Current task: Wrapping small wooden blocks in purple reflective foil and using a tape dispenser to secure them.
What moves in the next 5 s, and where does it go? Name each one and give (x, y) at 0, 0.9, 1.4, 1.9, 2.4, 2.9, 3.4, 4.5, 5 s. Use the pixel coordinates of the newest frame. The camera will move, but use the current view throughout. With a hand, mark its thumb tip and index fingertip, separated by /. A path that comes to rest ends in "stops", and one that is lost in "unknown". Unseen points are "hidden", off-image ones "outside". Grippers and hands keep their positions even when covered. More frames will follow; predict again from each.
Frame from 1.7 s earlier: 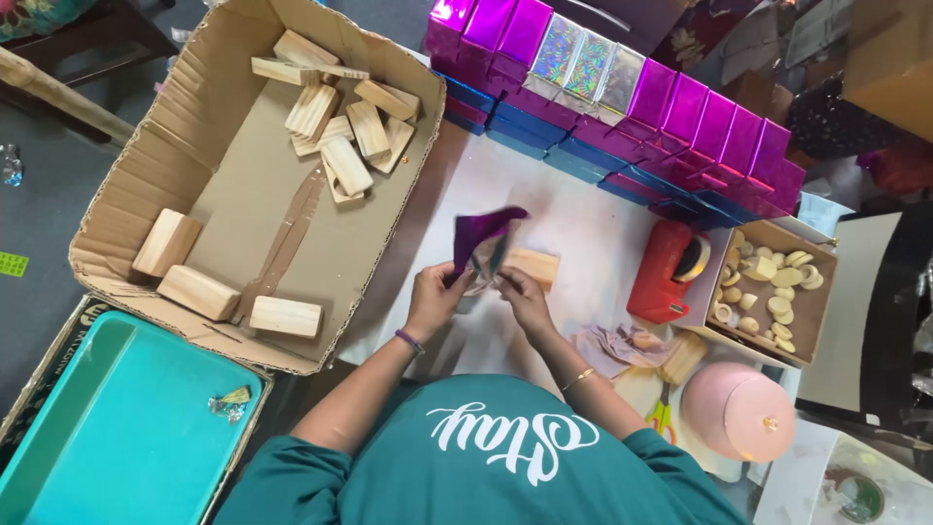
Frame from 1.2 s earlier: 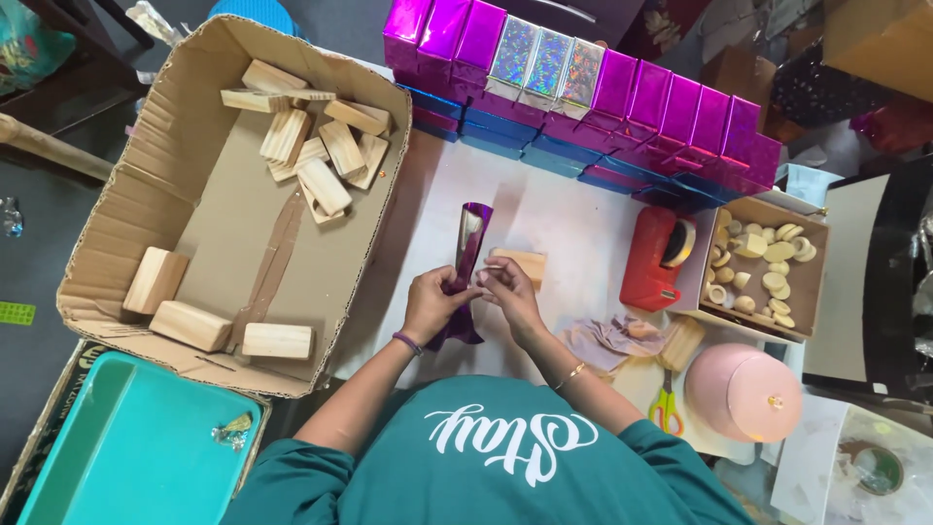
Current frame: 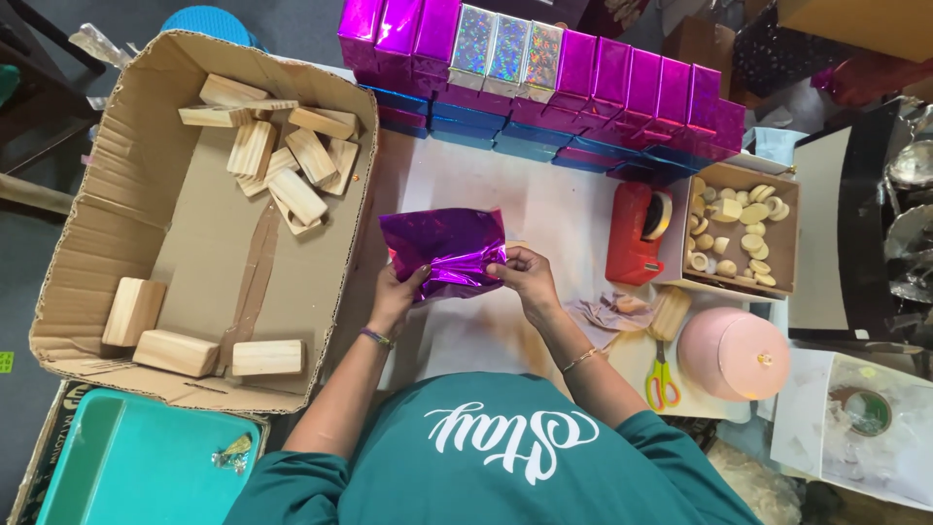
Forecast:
small purple foil sheet with silver back: (446, 252) (506, 235) (461, 308) (424, 308) (405, 295) (399, 276) (412, 266) (483, 288) (490, 304)
bunch of purple foil sheets: (442, 251) (385, 270) (407, 276) (418, 267) (413, 268) (401, 271) (388, 275) stops
large cardboard box of wooden blocks: (214, 226) (214, 226) (214, 226) (214, 226) (239, 231) (263, 221) (251, 225) (218, 225) (218, 225)
left hand: (427, 267)/(429, 263) (374, 271)/(378, 270) (394, 293)/(375, 265) (391, 285)/(378, 256) (324, 292)/(313, 297) (350, 296)/(341, 299) (356, 303)/(343, 307) (469, 292)/(462, 275) (459, 275)/(457, 274)
right hand: (491, 266)/(494, 258) (540, 238)/(542, 239) (494, 296)/(488, 270) (456, 295)/(432, 281) (449, 302)/(423, 279) (425, 297)/(394, 275) (417, 291)/(418, 253) (509, 307)/(507, 262) (520, 296)/(521, 255)

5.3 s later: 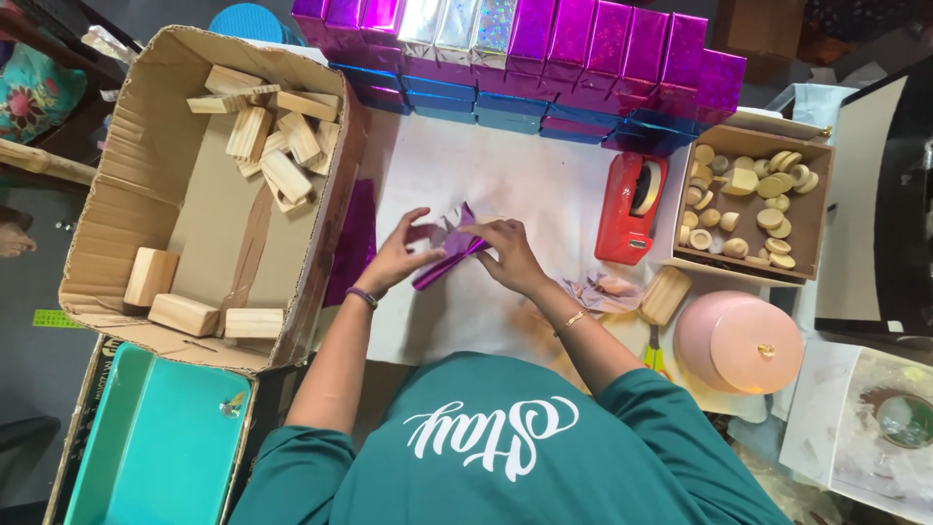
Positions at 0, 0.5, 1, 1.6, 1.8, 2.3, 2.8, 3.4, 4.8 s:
small purple foil sheet with silver back: (450, 249) (446, 256) (426, 187) (442, 230) (443, 227) (475, 216) (456, 237) (464, 241) (461, 258)
small wooden block: (479, 230) (477, 230) (475, 229) (512, 243) (513, 244) (470, 231) (465, 251) (461, 255) (466, 260)
left hand: (439, 249)/(426, 212) (431, 243)/(438, 224) (419, 211)/(413, 195) (475, 282)/(472, 274) (450, 260)/(441, 230) (455, 264)/(452, 226) (456, 290)/(432, 245) (454, 289)/(425, 228) (443, 278)/(444, 248)
right hand: (476, 255)/(463, 229) (475, 236)/(452, 205) (478, 250)/(481, 205) (515, 267)/(534, 232) (520, 267)/(535, 236) (476, 258)/(487, 232) (476, 270)/(484, 239) (476, 277)/(483, 243) (503, 308)/(502, 295)

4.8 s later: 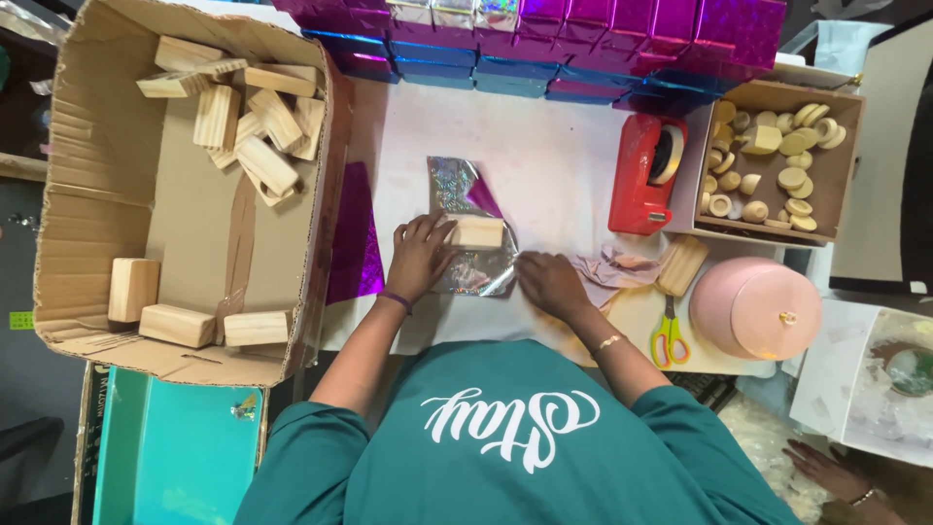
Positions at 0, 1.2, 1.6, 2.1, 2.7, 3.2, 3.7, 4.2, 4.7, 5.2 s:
small purple foil sheet with silver back: (471, 230) (464, 208) (465, 204) (458, 201) (465, 198) stops
left hand: (454, 255)/(452, 223) (449, 226)/(444, 214) (445, 223)/(442, 218) (445, 222)/(439, 185) (440, 213)/(432, 183) (454, 238)/(455, 213) (455, 246)/(454, 215) (460, 256)/(449, 201) (444, 246)/(447, 210) (456, 243)/(448, 202)
right hand: (519, 281)/(517, 266) (484, 248)/(490, 206) (481, 225)/(483, 197) (479, 242)/(470, 224) (478, 246)/(476, 211) stops

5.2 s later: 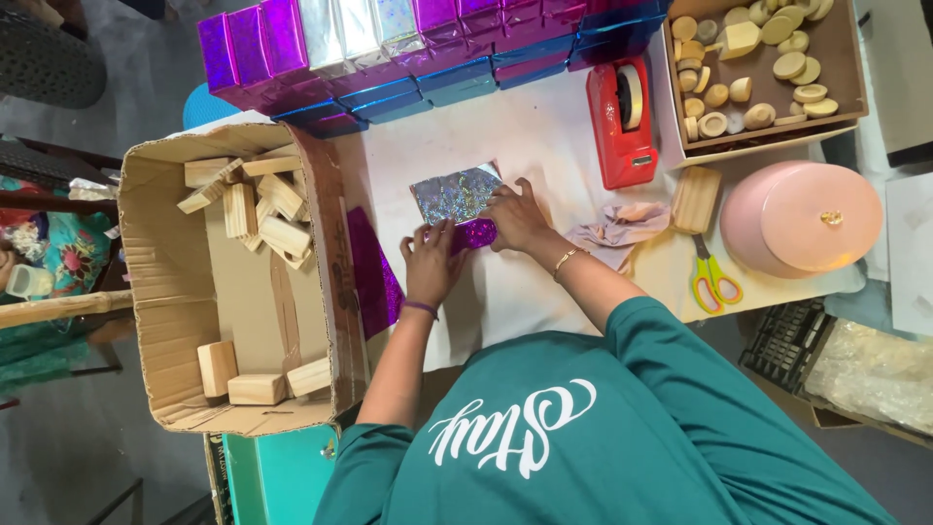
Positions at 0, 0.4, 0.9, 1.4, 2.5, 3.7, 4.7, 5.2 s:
piece of clear tape: hidden hidden hidden hidden hidden hidden (644, 169) (579, 203)
right hand: (497, 250)/(482, 221) (495, 251)/(481, 220) (531, 204)/(531, 182) (642, 150)/(645, 149) (644, 148)/(644, 148) (644, 154)/(643, 150) (646, 166)/(654, 164) (583, 197)/(586, 180)

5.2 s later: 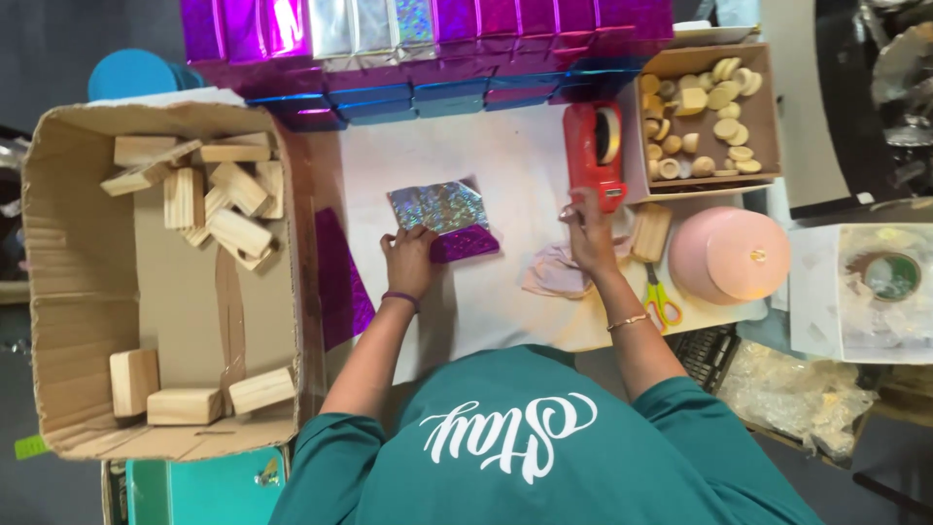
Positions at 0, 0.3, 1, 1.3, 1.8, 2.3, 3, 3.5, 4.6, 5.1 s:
small purple foil sheet with silver back: (443, 222) (441, 226) (441, 222) (439, 223) (445, 227) (445, 226) (444, 230) (452, 228) (460, 268) (458, 262)
piece of clear tape: (564, 216) (466, 228) (432, 222) (429, 225) (433, 240) hidden hidden hidden hidden hidden
left hand: (437, 266)/(436, 239) (437, 264)/(436, 241) (442, 268)/(434, 236) (439, 271)/(434, 237) (438, 268)/(434, 236) (439, 270)/(435, 238) (444, 273)/(439, 240) (456, 258)/(437, 226) (443, 300)/(440, 280) (441, 286)/(442, 274)
right hand: (568, 210)/(573, 196) (473, 241)/(469, 231) (447, 226)/(442, 225) (439, 231)/(441, 225) (452, 243)/(450, 241) (439, 210)/(431, 203) (475, 246)/(459, 238) (487, 214)/(487, 189) (508, 271)/(502, 266) (489, 287)/(491, 244)

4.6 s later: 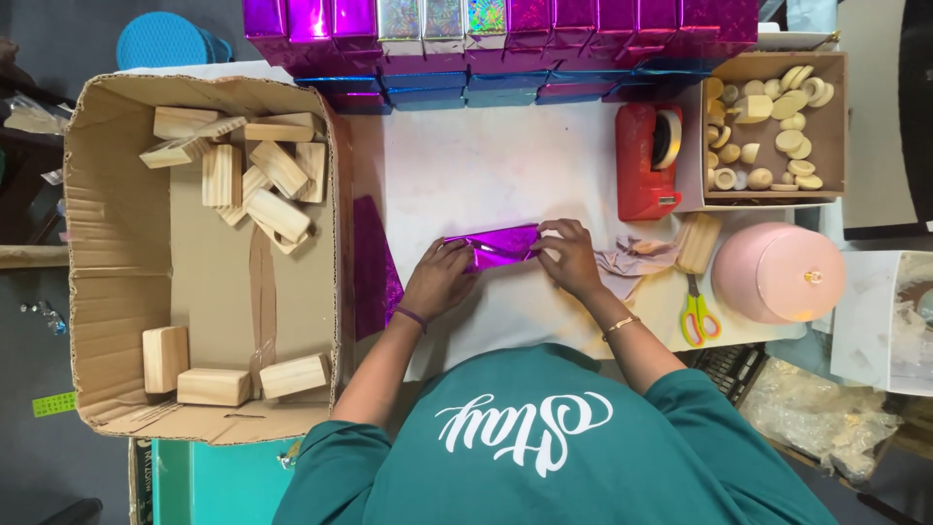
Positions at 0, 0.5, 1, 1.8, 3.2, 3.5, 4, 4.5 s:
small purple foil sheet with silver back: (493, 248) (491, 242) (487, 227) (486, 212) (484, 206) stops
left hand: (474, 279)/(473, 259) (472, 265)/(473, 253) (463, 237)/(472, 226) (464, 237)/(462, 220) (477, 227)/(471, 215) (464, 230)/(471, 211) (465, 228)/(472, 204) (467, 226)/(473, 203)
right hand: (540, 255)/(535, 249) (522, 269)/(528, 226) (505, 237)/(501, 222) (540, 201)/(543, 190) (485, 224)/(478, 210) (532, 200)/(535, 183) (672, 173)/(676, 171) (670, 172)/(675, 172)

